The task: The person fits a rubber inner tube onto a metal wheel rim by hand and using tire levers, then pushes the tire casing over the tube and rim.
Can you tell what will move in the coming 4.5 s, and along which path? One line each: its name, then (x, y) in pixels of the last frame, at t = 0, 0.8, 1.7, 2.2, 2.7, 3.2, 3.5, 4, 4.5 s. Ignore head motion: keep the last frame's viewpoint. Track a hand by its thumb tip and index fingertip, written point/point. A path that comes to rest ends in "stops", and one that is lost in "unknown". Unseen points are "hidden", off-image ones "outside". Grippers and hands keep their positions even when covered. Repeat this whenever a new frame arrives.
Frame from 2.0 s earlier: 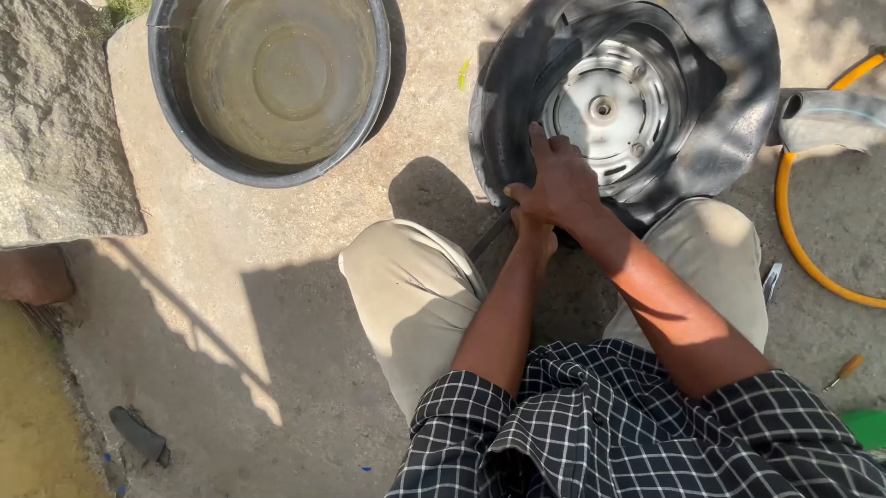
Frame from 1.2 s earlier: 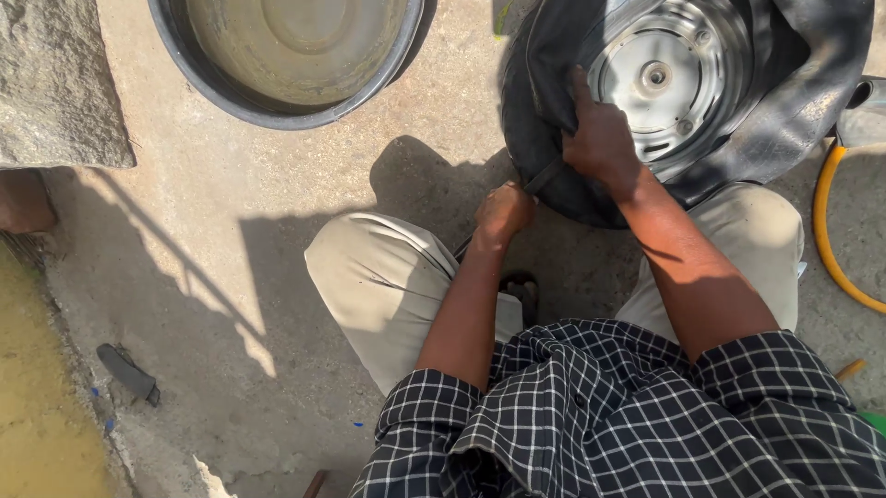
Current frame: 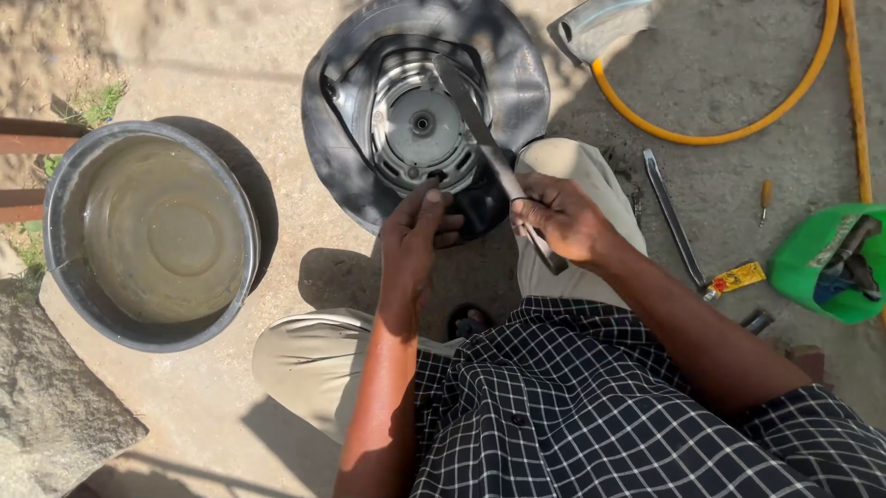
dark flat metal tire lever: (497, 162) (686, 192) (536, 144) stops
black rubber inner tube: (515, 111) (515, 111) (520, 99) (537, 88) (530, 61) (539, 77) (538, 76) (541, 72) (535, 96)
left hand: (433, 199)/(437, 184) (285, 236)/(274, 230) (346, 152)/(339, 148) (383, 144)/(372, 144) (410, 139)/(415, 132) (429, 149)/(431, 146) (406, 136)/(412, 128) (422, 129)/(425, 131) (347, 158)/(352, 159)
right hand: (518, 210)/(502, 190) (665, 164)/(670, 157) (374, 217)/(368, 180) (359, 193)/(367, 155) (391, 166)/(398, 162) (387, 184)/(385, 163) (383, 170)/(378, 140) (395, 168)/(370, 143) (385, 171)/(371, 147)

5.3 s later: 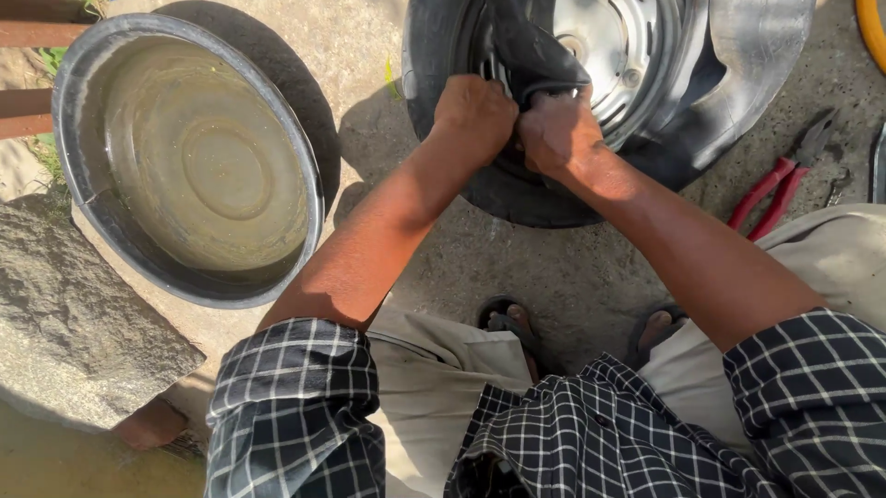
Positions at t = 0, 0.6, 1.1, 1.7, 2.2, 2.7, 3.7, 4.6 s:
black rubber inner tube: (748, 76) (762, 77) (745, 61) (741, 52) (759, 49) (727, 61) (714, 67) (730, 79)
wheel with black tire and silver rim: (570, 58) (587, 61) (584, 64) (580, 59) (593, 55) (573, 58) (563, 64) (569, 75)
left hand: (495, 130)/(494, 129) (518, 161)/(520, 155) (528, 194)/(530, 156) (528, 180)/(530, 159) (525, 190)/(532, 161) (514, 186)/(523, 167) (510, 165)/(515, 165) (509, 195)/(519, 178)
right hand: (536, 157)/(532, 140) (534, 146)/(540, 130) (543, 148)/(517, 90) (567, 175)/(581, 137) (566, 157)/(573, 134) (551, 165)/(557, 130) (544, 168)/(546, 140) (594, 147)/(604, 136)

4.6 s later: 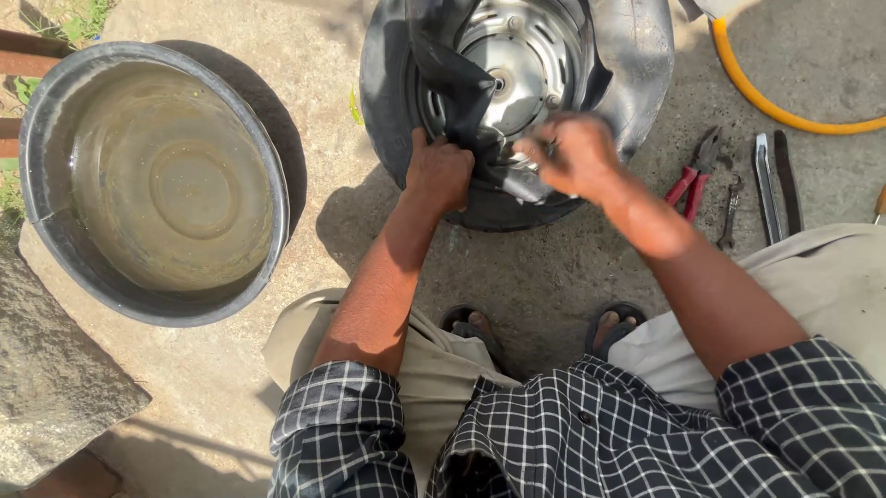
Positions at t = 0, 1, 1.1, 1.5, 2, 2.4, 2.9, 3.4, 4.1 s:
black rubber inner tube: (634, 83) (631, 68) (639, 68) (638, 82) (656, 100) (620, 106) (596, 96) (466, 32) (489, 64)
wheel with black tire and silver rim: (501, 86) (515, 73) (517, 70) (512, 83) (520, 102) stops
left hand: (454, 195)/(462, 178) (460, 180)/(470, 166) (463, 174)/(474, 167) (468, 169)/(467, 172) (363, 195)/(368, 195) (297, 315)/(252, 340) (304, 307)/(251, 340) (313, 309)/(259, 343) (402, 220)/(409, 208)
right hand: (527, 146)/(536, 136) (632, 68)/(646, 49) (633, 87)/(650, 68) (621, 111)/(652, 100) (612, 145)/(689, 115) (576, 162)/(656, 127) (492, 194)/(502, 166) (475, 164)/(495, 147) (502, 197)/(525, 147)

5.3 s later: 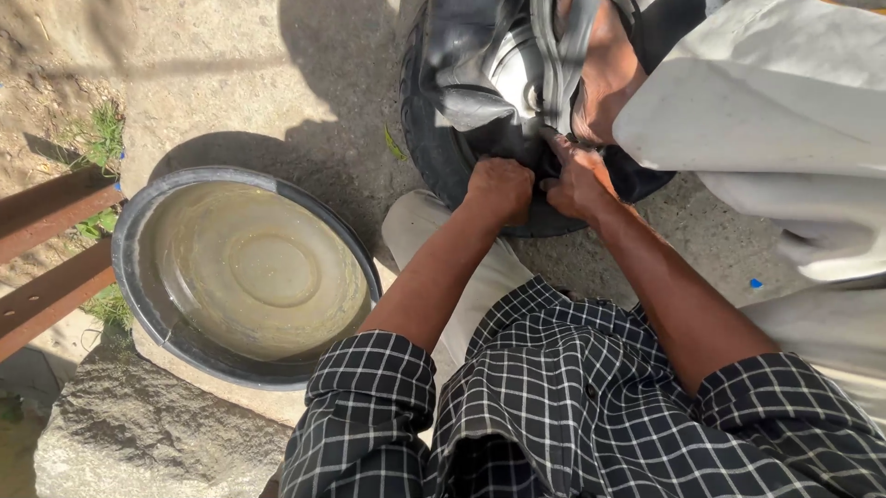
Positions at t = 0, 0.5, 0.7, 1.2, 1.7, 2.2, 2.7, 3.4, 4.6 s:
black rubber inner tube: (471, 69) (475, 67) (470, 59) (471, 55) (479, 53) (475, 60) (486, 50) (481, 50) (478, 78)
left hand: (516, 202)/(522, 192) (522, 201)/(520, 212) (522, 194)/(522, 198) (519, 200)/(517, 198) (524, 200)/(521, 202) (525, 201)/(524, 203) (536, 197)/(532, 199) (532, 200)/(531, 201) (529, 191)/(531, 179)
right hand: (547, 187)/(547, 142) (540, 182)/(532, 157) (538, 176)/(532, 153) (541, 177)/(547, 172) (512, 168)/(516, 153) (520, 171)/(524, 172) (503, 145)/(517, 162) (494, 159)/(505, 176) (558, 188)/(545, 173)

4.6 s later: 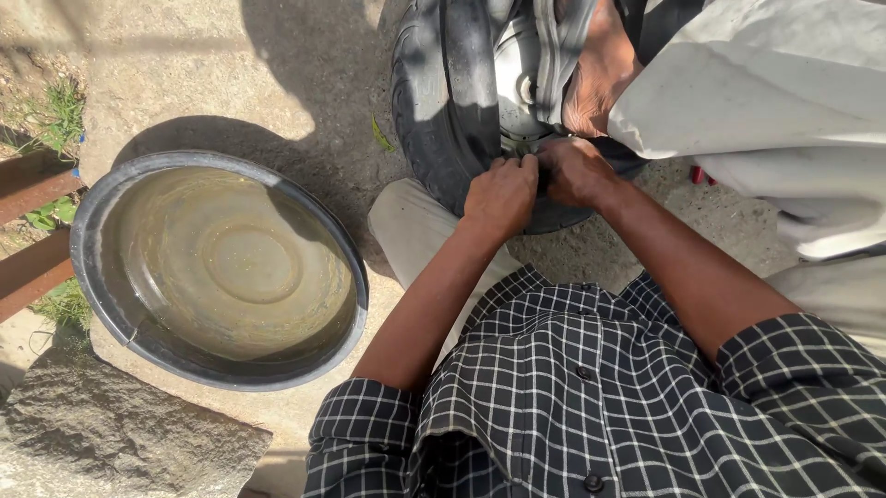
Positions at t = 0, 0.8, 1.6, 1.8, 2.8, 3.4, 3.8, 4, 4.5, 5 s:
black rubber inner tube: (471, 69) (475, 54) (480, 27) (489, 2) (520, 33) (514, 45) (517, 55) (527, 57) (532, 56) (527, 45)
wheel with black tire and silver rim: (527, 91) (529, 104) (549, 78) (549, 78) (549, 78) (538, 94) (551, 89) stops
left hand: (523, 185)/(525, 173) (525, 191)/(525, 178) (476, 90)/(439, 86) (506, 76)/(456, 65) (486, 88)/(447, 61) (397, 152)/(427, 146) (408, 150)/(433, 143) (411, 150)/(434, 142) (415, 152)/(439, 146) (401, 154)/(426, 143)
right hand: (551, 182)/(538, 166) (555, 192)/(547, 186) (512, 111)/(511, 98) (502, 113)/(494, 92) (494, 133)/(504, 106) (488, 137)/(513, 114) (497, 162)/(506, 127) (504, 158)/(512, 146) (517, 182)/(506, 167) (503, 158)/(502, 136)

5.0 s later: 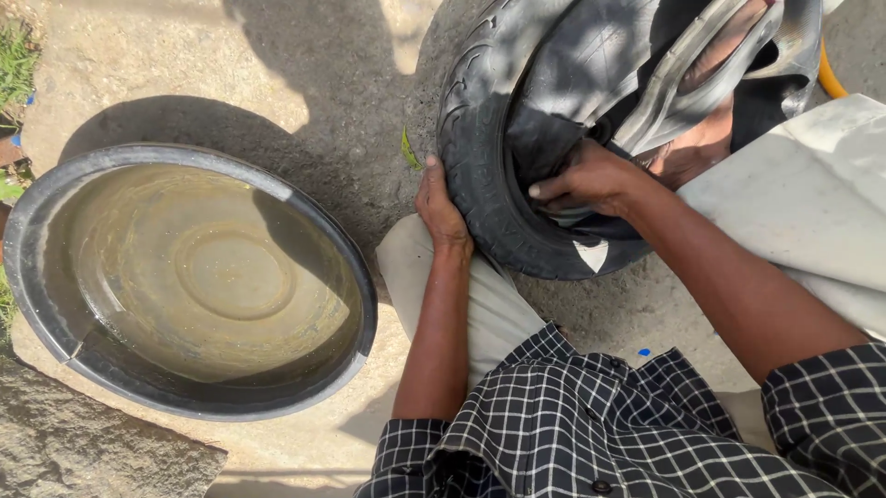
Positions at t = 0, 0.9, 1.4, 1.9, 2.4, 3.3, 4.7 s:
black rubber inner tube: (581, 72) (570, 82) (523, 90) (523, 90) (593, 63) (644, 20) (667, 88)
wheel with black tire and silver rim: (595, 125) (592, 135) (548, 115) (551, 98) (589, 121) (574, 106) (554, 113)
left hand: (427, 159)/(448, 149) (432, 162)/(426, 151) (455, 151)/(390, 140) (450, 133)/(381, 134) (578, 196)/(558, 164) (604, 182)/(572, 177) (601, 190)/(594, 182)
right hand: (535, 182)/(530, 157) (515, 195)/(517, 179) (562, 88)/(561, 86) (574, 139)/(588, 113) (722, 153)/(738, 137) (594, 114)/(591, 114) (725, 167)/(665, 153)

